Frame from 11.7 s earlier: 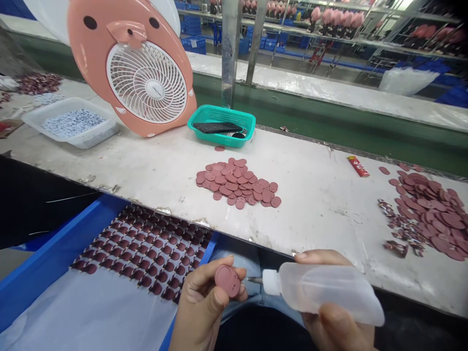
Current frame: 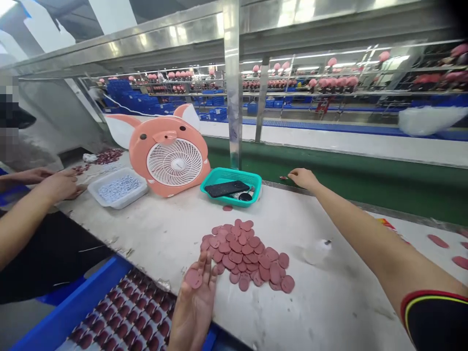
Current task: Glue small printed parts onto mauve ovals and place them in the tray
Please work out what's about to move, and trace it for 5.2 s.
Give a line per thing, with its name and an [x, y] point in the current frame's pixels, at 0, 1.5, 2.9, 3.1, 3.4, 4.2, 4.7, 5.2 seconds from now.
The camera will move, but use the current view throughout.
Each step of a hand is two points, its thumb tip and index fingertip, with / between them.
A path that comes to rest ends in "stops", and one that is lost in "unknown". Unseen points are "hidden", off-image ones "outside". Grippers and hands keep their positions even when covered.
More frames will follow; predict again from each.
mauve oval: [194, 279] outside outside outside outside outside outside outside
small dark printed part: [284, 178] outside outside outside outside outside outside outside
left hand: [183, 280]/[191, 264] outside outside outside outside outside outside outside
right hand: [286, 175]/[288, 174] outside outside outside outside outside outside outside

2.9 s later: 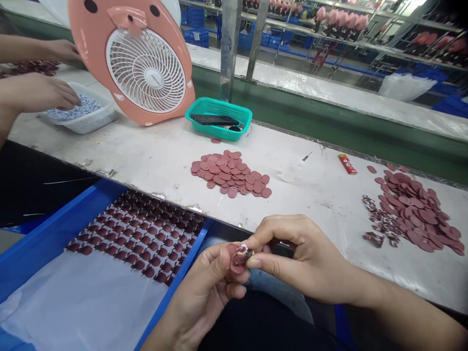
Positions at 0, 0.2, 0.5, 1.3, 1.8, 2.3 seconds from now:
small dark printed part: [244, 254] [243, 253] [244, 254] [240, 272] [240, 265] [240, 267]
right hand: [244, 259]/[242, 258] [246, 260]/[244, 258] [248, 262]/[244, 261] [245, 279]/[242, 273] [245, 284]/[235, 257] [244, 273]/[239, 269]

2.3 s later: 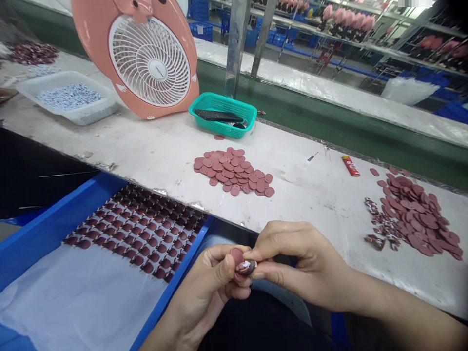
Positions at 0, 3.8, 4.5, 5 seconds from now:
translucent glue bottle: [300, 169] [297, 170] [251, 234] [278, 238]
mauve oval: [238, 261] [58, 254] stops
small dark printed part: [246, 267] [52, 253] stops
mauve oval: hidden [234, 197] [226, 252] [194, 239]
left hand: [238, 252]/[247, 260] [244, 228]/[247, 202] [241, 263]/[231, 235] [184, 241]/[197, 228]
right hand: [250, 274]/[245, 270] [285, 166]/[292, 164] [226, 234]/[234, 227] [265, 246]/[264, 226]

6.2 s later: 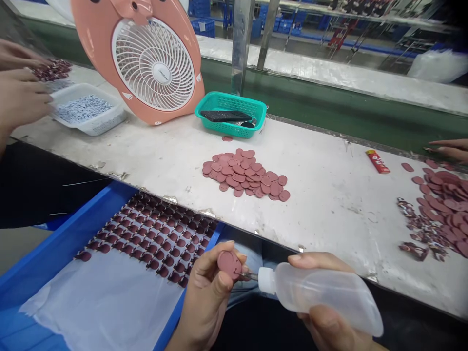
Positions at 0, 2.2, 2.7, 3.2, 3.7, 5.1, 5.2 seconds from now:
translucent glue bottle: [323, 293] [303, 146] [302, 155] stops
mauve oval: [230, 265] hidden hidden [235, 246] [260, 290] [259, 282] [259, 285]
small dark printed part: hidden [325, 105] [333, 114] [346, 128] hidden hidden hidden
right hand: [314, 299]/[293, 263] [292, 151]/[291, 148] [324, 118]/[324, 118] [344, 132]/[341, 126] [289, 290]/[276, 279] [276, 294]/[270, 300] [277, 298]/[270, 303]

